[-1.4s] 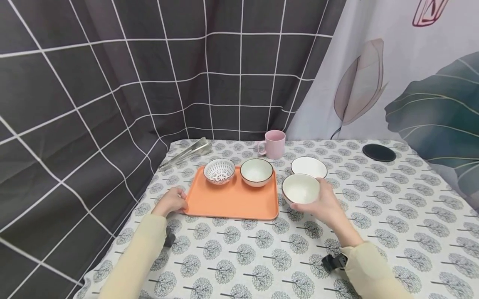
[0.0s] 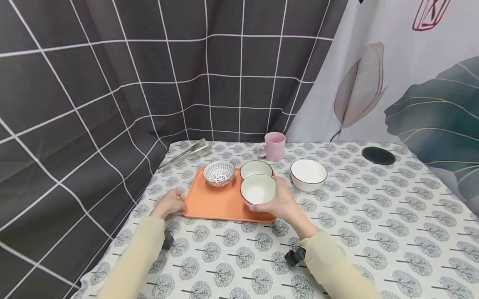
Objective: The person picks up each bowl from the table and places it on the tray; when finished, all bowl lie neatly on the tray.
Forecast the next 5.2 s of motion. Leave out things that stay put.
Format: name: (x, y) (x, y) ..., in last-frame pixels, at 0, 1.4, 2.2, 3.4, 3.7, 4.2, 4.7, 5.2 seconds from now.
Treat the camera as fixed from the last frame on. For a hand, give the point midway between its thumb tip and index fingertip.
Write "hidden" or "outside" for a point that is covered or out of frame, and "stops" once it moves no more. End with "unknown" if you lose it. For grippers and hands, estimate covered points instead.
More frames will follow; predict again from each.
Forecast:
cream bowl with dark rim: (258, 191) (223, 196) (208, 199) stops
right hand: (264, 193) (230, 195) (215, 198) (238, 202) (245, 201) (257, 196) (274, 189) (294, 176)

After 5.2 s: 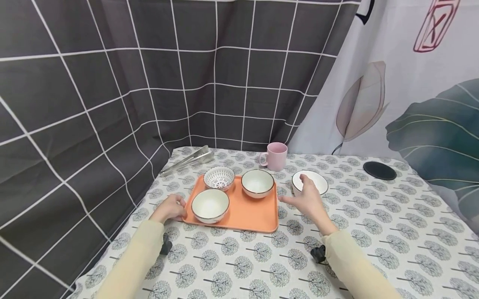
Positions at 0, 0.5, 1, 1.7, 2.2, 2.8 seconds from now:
white bowl with dark rim: (310, 184) (310, 184) (308, 185) (306, 183) (300, 187) (284, 197)
right hand: (295, 186) (314, 180) (315, 185) (313, 183) (307, 188) (290, 198)

